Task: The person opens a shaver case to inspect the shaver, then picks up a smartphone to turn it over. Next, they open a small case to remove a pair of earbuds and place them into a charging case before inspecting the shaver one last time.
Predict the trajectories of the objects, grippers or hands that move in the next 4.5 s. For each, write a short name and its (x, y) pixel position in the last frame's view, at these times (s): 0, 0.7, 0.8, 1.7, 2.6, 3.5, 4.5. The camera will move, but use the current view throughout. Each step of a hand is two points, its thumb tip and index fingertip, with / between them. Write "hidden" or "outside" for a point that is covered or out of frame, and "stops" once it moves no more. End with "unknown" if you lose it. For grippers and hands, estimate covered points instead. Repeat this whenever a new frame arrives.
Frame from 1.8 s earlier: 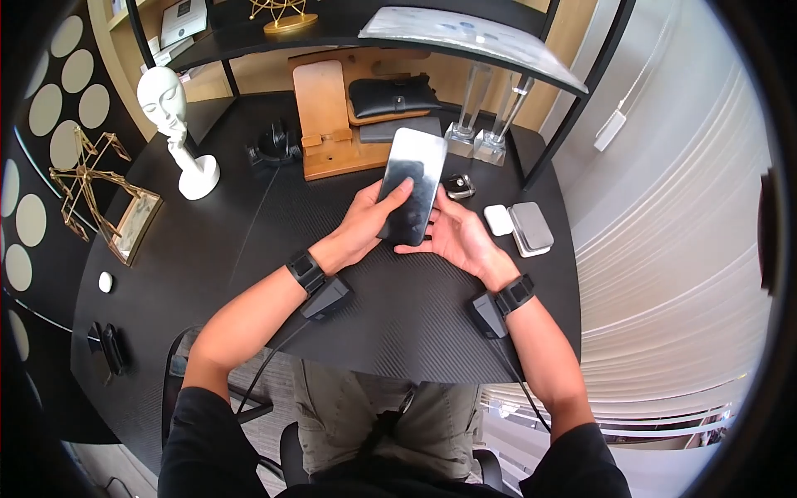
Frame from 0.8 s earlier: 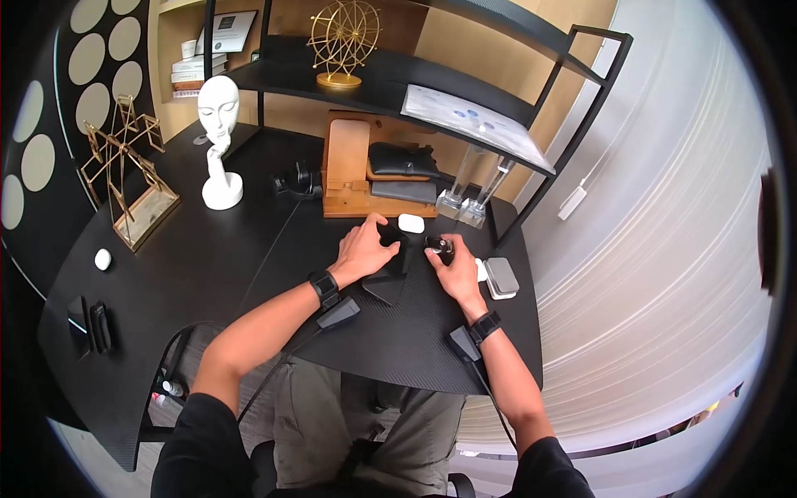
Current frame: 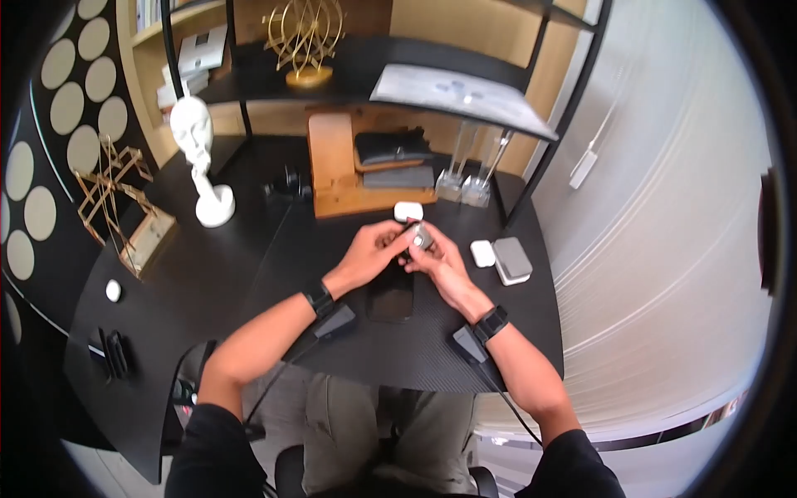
metallic earbud: hidden (417, 227) (417, 227) (396, 213) (411, 225) (418, 232) (419, 232)
left hand: (409, 236)/(412, 236) (414, 245)/(412, 238) (414, 245)/(412, 238) (384, 207)/(392, 221) (401, 219)/(406, 229) (409, 230)/(411, 233) (410, 231)/(413, 233)
right hand: (409, 253)/(408, 226) (424, 240)/(419, 230) (424, 239)/(421, 231) (414, 248)/(412, 242) (411, 248)/(411, 236) (414, 247)/(411, 241) (415, 244)/(412, 243)

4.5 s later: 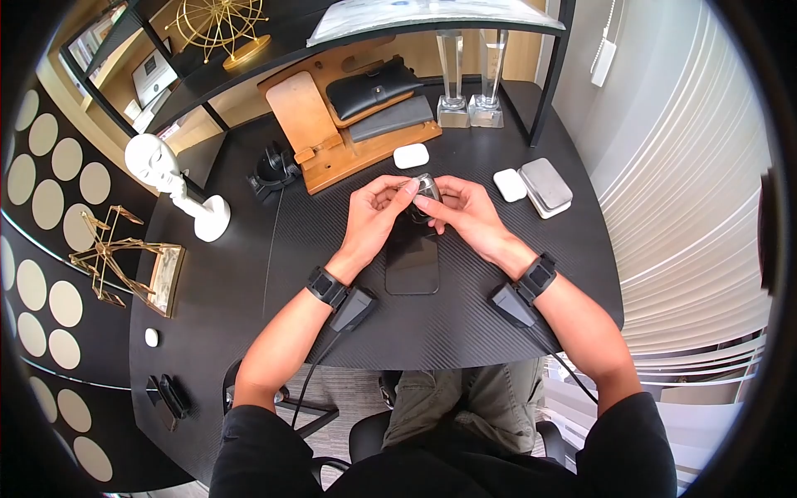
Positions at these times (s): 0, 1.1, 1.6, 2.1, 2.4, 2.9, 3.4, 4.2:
metallic earbud: (423, 183) (410, 175) (415, 180) (416, 180) (421, 181) (418, 182) (395, 172) hidden
left hand: (411, 185)/(417, 185) (393, 170)/(406, 187) (400, 174)/(410, 191) (404, 177)/(412, 188) (407, 180)/(416, 187) (408, 188)/(416, 184) (381, 167)/(400, 182) (422, 202)/(418, 178)
right hand: (420, 201)/(419, 198) (421, 201)/(419, 196) (421, 201)/(420, 197) (421, 200)/(420, 197) (422, 201)/(418, 195) (417, 199)/(414, 196) (420, 198)/(414, 190) (433, 180)/(420, 187)

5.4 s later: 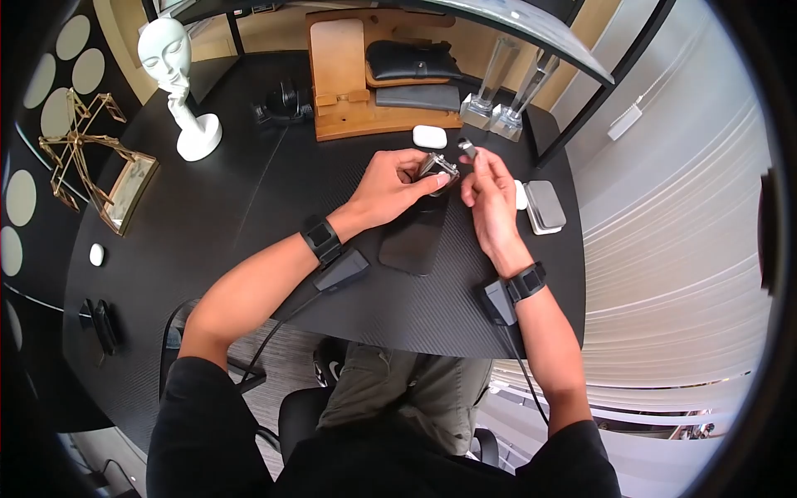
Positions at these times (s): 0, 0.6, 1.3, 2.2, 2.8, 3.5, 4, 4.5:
metallic earbud: (467, 148) (455, 151) (442, 158) hidden hidden hidden hidden hidden
left hand: (446, 183)/(442, 172) (446, 181)/(444, 167) (445, 173)/(442, 167) (433, 158)/(435, 161) (427, 152)/(431, 152) (431, 145)/(436, 158) (434, 156)/(433, 161) (437, 167)/(438, 159)
right hand: (481, 156)/(469, 150) (471, 162)/(460, 153) (455, 167)/(445, 162) (450, 170)/(453, 163) (437, 177)/(433, 168) (444, 175)/(440, 174) (442, 173)/(439, 176) (440, 174)/(435, 169)

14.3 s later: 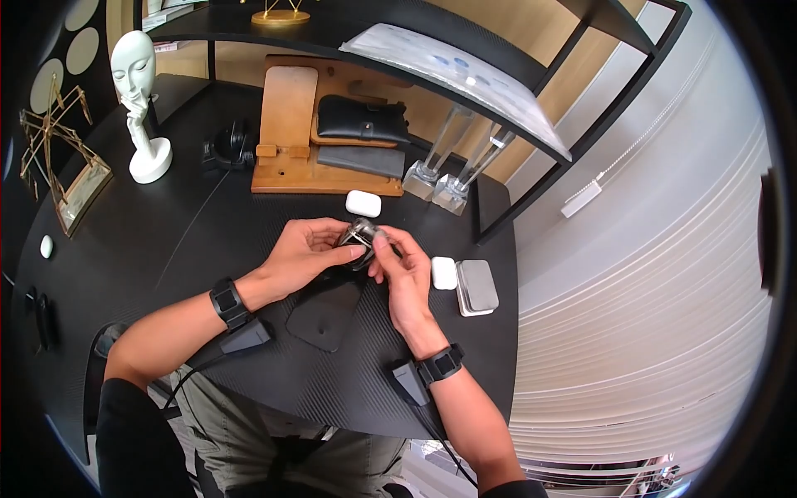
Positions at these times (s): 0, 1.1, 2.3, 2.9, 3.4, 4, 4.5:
metallic earbud: hidden hidden hidden hidden (349, 228) (345, 206) (351, 213)
left hand: (355, 252)/(361, 233) (358, 249)/(362, 233) (355, 250)/(359, 234) (352, 242)/(356, 228) (351, 237)/(356, 225) (330, 206)/(345, 209) (333, 206)/(349, 219)
right hand: (378, 239)/(374, 228) (377, 237)/(369, 233) (375, 239)/(363, 235) (367, 241)/(365, 232) (353, 253)/(360, 240) stops

